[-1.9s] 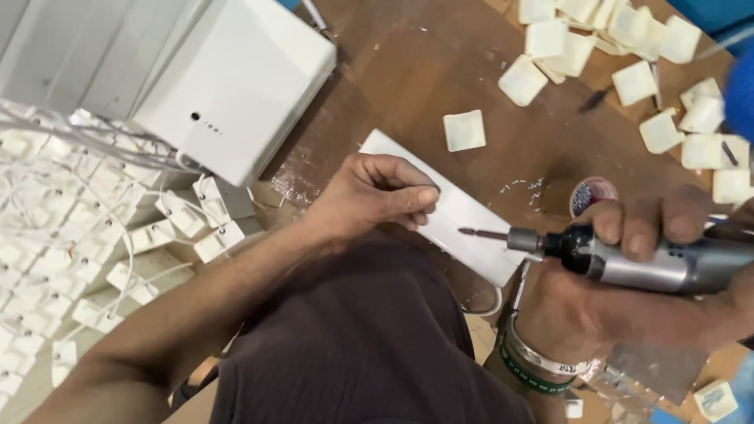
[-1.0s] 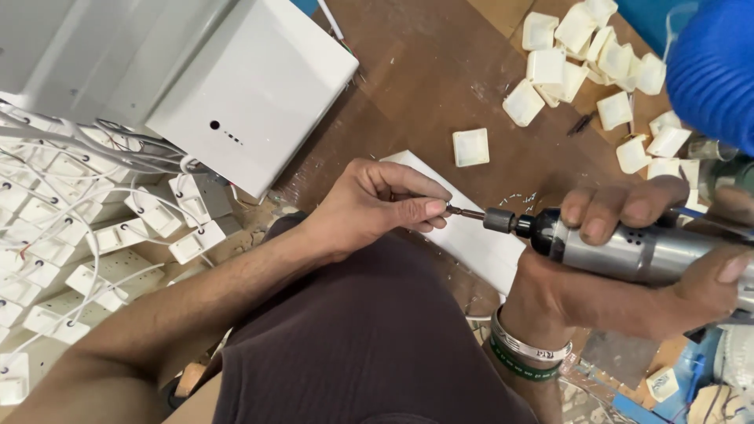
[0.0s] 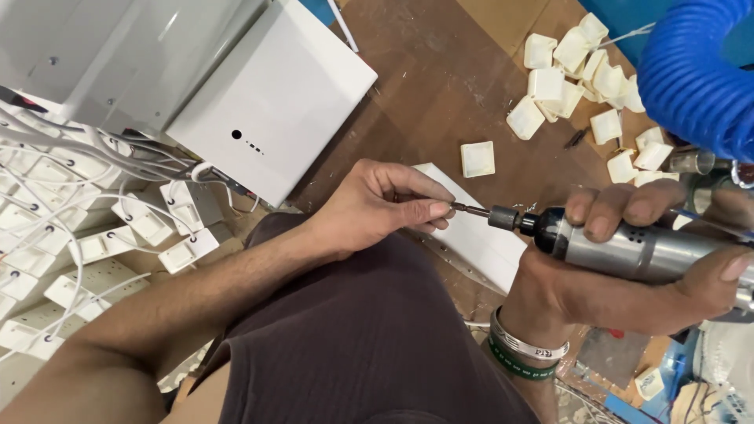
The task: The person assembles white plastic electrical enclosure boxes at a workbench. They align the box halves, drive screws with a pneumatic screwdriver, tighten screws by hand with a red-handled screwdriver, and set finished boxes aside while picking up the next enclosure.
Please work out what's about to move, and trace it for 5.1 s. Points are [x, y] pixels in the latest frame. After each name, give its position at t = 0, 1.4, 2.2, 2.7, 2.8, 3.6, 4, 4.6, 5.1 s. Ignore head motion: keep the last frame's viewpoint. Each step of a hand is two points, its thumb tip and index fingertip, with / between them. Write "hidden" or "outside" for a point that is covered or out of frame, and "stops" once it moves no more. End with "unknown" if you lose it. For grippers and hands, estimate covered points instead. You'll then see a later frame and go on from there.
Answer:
silver pneumatic screwdriver with blue coiled hose: [622, 246] [595, 240] [582, 237] [582, 258] [586, 256] [581, 254] [607, 256] [611, 255] [589, 265]
white plastic enclosure box: [471, 232] [453, 230] [453, 234] [448, 234] [449, 233] [446, 235] [449, 233] [454, 233] [448, 237]
small metal screw: [450, 205] hidden hidden [426, 206] [427, 205] [428, 207] [431, 207] hidden hidden
left hand: [435, 209]/[448, 203] [431, 218]/[448, 158] [428, 220]/[450, 159] [427, 220]/[450, 153] [427, 220]/[450, 151] [428, 222]/[451, 154] stops
right hand: [730, 272]/[689, 219] [528, 202]/[569, 164] [496, 204]/[517, 171] [492, 210]/[511, 196] [495, 209]/[511, 197] [485, 203]/[505, 184] [510, 207]/[520, 192] [508, 205]/[552, 171] [483, 207]/[507, 193]

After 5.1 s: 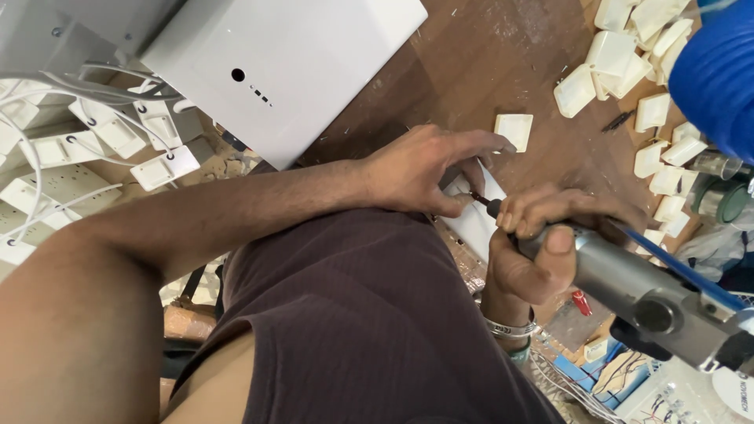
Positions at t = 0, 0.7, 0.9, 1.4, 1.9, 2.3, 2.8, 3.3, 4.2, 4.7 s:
silver pneumatic screwdriver with blue coiled hose: [613, 276] [606, 268] [609, 268] [567, 211] [580, 214] [612, 264] [514, 239] [496, 256] stops
red-handled screwdriver: [576, 293] [576, 293] [576, 293] [576, 293] [576, 293] [576, 293] [576, 293] [541, 275] outside outside
white plastic enclosure box: [478, 226] [475, 226] [475, 226] [514, 235] [488, 231] [484, 217] [484, 192] [508, 223] [524, 230] [496, 223]
left hand: [460, 207]/[509, 142] [456, 207]/[506, 143] [457, 207]/[509, 145] [466, 195]/[511, 142] [435, 177]/[450, 143] [449, 168]/[465, 131] [452, 138]/[457, 106] [479, 154]/[491, 123] [476, 183]/[492, 168] [467, 196]/[477, 183]
right hand: [564, 222]/[582, 205] [563, 218]/[574, 202] [567, 220]/[584, 198] [527, 189]/[515, 184] [575, 229]/[604, 205] [604, 262]/[611, 257] [510, 237]/[520, 249] [530, 258]/[533, 273] outside/[709, 314] outside/[705, 304]

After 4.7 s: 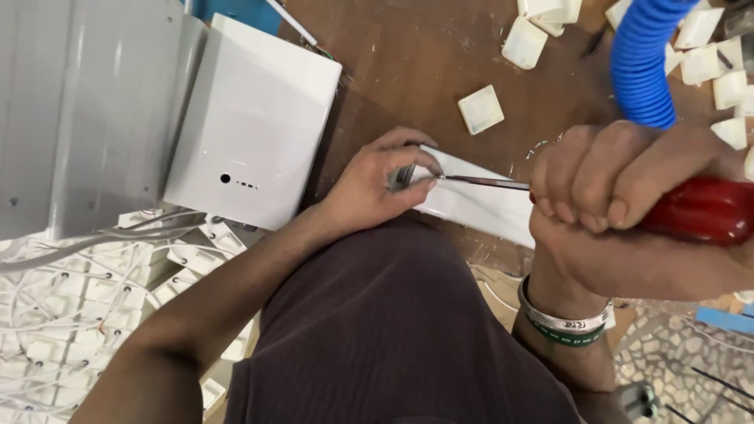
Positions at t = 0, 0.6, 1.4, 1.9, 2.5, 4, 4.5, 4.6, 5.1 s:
red-handled screwdriver: [601, 197] [565, 201] [558, 200] [531, 201] [502, 194] hidden [722, 255] stops
white plastic enclosure box: [477, 198] [485, 202] [486, 205] [487, 207] [479, 207] [492, 201] [483, 214] stops
left hand: [430, 185]/[435, 170] [432, 186]/[435, 174] [429, 192]/[440, 179] [435, 198]/[442, 185] [437, 197]/[437, 185] [388, 193]/[378, 160] [432, 191]/[424, 150] [430, 185]/[418, 145] [431, 176]/[415, 141]
right hand: [745, 190]/[644, 201] [690, 230]/[632, 237] [742, 237]/[665, 231] [637, 290]/[630, 290] [659, 243]/[620, 239] unknown

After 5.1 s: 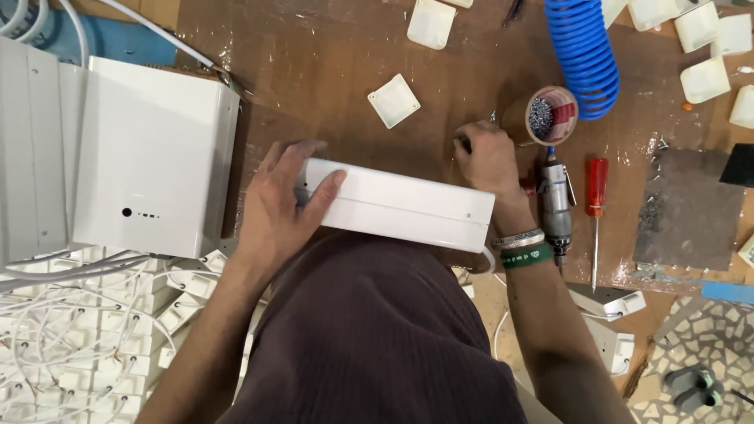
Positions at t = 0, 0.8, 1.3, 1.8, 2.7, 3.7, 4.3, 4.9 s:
silver pneumatic screwdriver with blue coiled hose: [556, 204] [556, 204] [556, 204] [556, 204] [556, 204] [556, 204] [587, 206] [613, 208]
white plastic enclosure box: [397, 206] [411, 214] stops
small metal screw: hidden [447, 185] [445, 195] [438, 225] hidden hidden hidden [365, 186]
left hand: [338, 178]/[319, 146] [444, 201]/[451, 169] [418, 203]/[438, 185] [404, 169]/[409, 159] [427, 228]/[435, 217] [434, 236]/[439, 218] [421, 209]/[425, 200] [357, 191]/[358, 175]
right hand: [456, 145]/[460, 138] [463, 183]/[472, 170] [453, 199]/[461, 172] [547, 165]/[550, 153] [505, 175]/[512, 166] [481, 157]/[490, 151] [545, 176]/[566, 161] [612, 201]/[624, 189]

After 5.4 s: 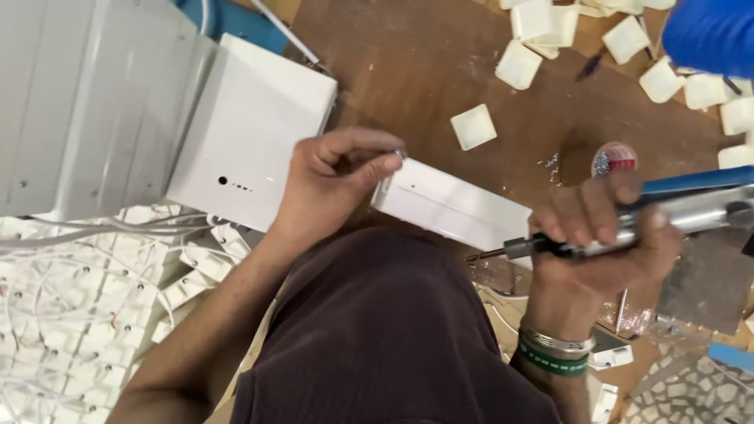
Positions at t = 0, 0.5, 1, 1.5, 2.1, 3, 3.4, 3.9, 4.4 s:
silver pneumatic screwdriver with blue coiled hose: [636, 226] [599, 212] [584, 209] [548, 223] [536, 223] [510, 248] [541, 261] [509, 253] [502, 245]
white plastic enclosure box: [457, 210] [457, 210] [457, 210] [449, 220] [451, 223] [446, 226] stops
small metal screw: [399, 154] [436, 211] [431, 211] [423, 211] stops
left hand: [393, 166]/[396, 148] [425, 217]/[436, 208] [424, 216]/[434, 207] [429, 221]/[444, 173] [431, 217]/[443, 161] [425, 225]/[446, 157] [427, 227]/[446, 153] [426, 228]/[446, 158] [426, 229]/[449, 159]
right hand: [659, 216]/[622, 216] [656, 201]/[614, 187] [636, 199]/[598, 180] [534, 205]/[542, 170] [507, 209]/[517, 179] [482, 218]/[510, 200] [507, 232]/[505, 227] [492, 224]/[504, 214] [487, 216]/[507, 195]

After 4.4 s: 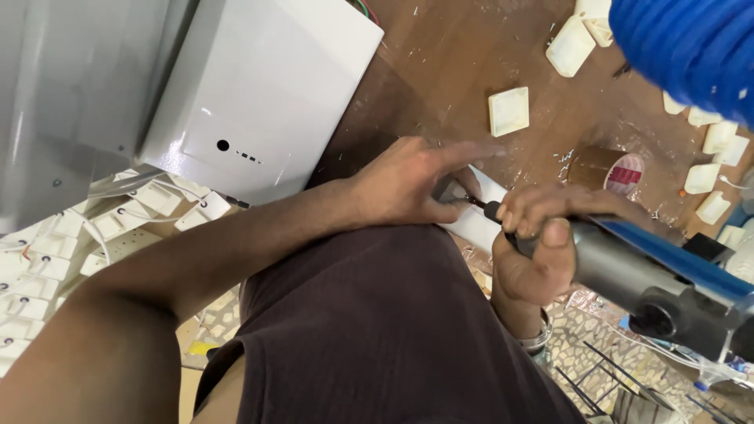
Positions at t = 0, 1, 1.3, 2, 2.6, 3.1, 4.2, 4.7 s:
silver pneumatic screwdriver with blue coiled hose: [613, 271] [615, 252] [614, 241] [603, 250] [631, 233] outside [640, 235] [603, 222]
red-handled screwdriver: [600, 257] [600, 257] [600, 257] [600, 257] [600, 257] [600, 257] [600, 257] [608, 229]
white plastic enclosure box: [483, 218] [487, 221] [488, 222] [488, 224] [496, 224] [535, 219] [533, 233] [534, 214]
left hand: [457, 211]/[506, 139] [462, 207]/[505, 140] [462, 208]/[504, 142] [463, 209]/[505, 142] [467, 206]/[510, 142] [478, 189]/[515, 148] [462, 196]/[475, 176] [467, 162]/[472, 140]
right hand: [559, 219]/[585, 200] [545, 202]/[587, 183] [543, 193]/[575, 179] [539, 201]/[572, 184] [563, 189]/[582, 177] [705, 193]/[711, 197] [631, 234]/[658, 242] [630, 225]/[639, 221]

